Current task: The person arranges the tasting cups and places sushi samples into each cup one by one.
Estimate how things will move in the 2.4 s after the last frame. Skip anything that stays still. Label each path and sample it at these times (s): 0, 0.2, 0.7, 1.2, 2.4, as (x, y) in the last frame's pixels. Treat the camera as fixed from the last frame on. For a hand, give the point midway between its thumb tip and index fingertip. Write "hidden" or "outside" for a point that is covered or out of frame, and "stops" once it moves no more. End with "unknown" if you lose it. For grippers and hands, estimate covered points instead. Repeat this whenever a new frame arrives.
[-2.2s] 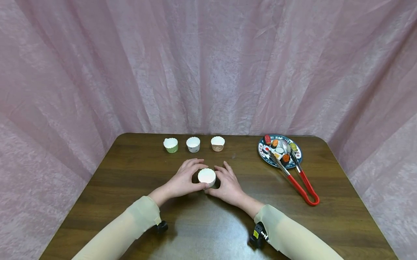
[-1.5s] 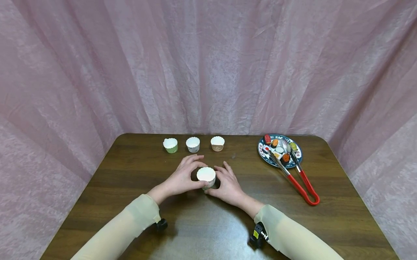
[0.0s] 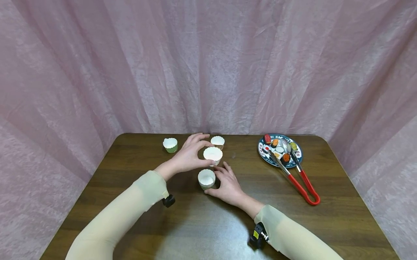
white floral paper cup: (212, 156) (221, 151) (232, 147) (239, 148) (239, 143)
left hand: (213, 155) (221, 150) (232, 145) (238, 147) (237, 140)

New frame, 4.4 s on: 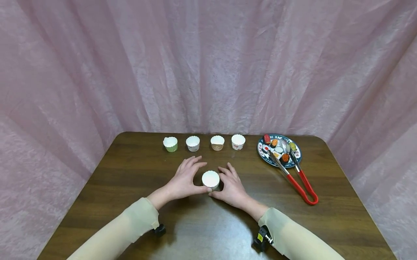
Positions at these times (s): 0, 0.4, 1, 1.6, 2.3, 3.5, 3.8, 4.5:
white patterned paper cup: (210, 180) (210, 180) (211, 179) (210, 179) (210, 178) (195, 164) (188, 163) (165, 160)
left hand: (207, 175) (209, 178) (209, 179) (210, 178) (210, 178) (195, 164) (188, 163) (165, 159)

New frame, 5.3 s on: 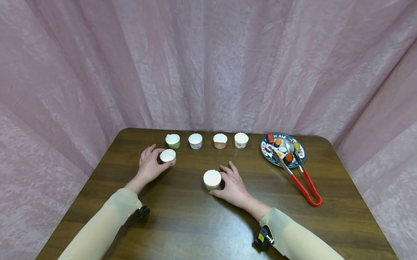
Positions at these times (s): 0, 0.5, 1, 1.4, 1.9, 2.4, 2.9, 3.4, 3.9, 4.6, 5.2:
left hand: (167, 156) (165, 153) (169, 148) (182, 150) (195, 158) (206, 170) (210, 175) (211, 177) stops

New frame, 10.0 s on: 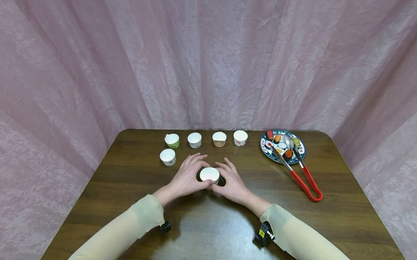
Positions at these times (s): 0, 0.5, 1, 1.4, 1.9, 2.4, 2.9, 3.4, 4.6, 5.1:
pale patterned paper cup: (210, 176) (210, 176) (210, 176) (210, 176) (210, 174) (209, 174) (209, 174) (206, 168) (192, 153) (193, 155)
left hand: (209, 175) (209, 175) (209, 174) (208, 181) (207, 180) (210, 173) (209, 173) (205, 167) (192, 152) (193, 153)

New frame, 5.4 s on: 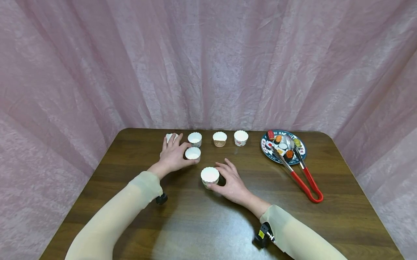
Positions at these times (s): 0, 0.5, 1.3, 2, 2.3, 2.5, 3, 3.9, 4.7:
left hand: (192, 153) (191, 149) (195, 156) (198, 167) (204, 176) (208, 178) (209, 179) (209, 179) (208, 173)

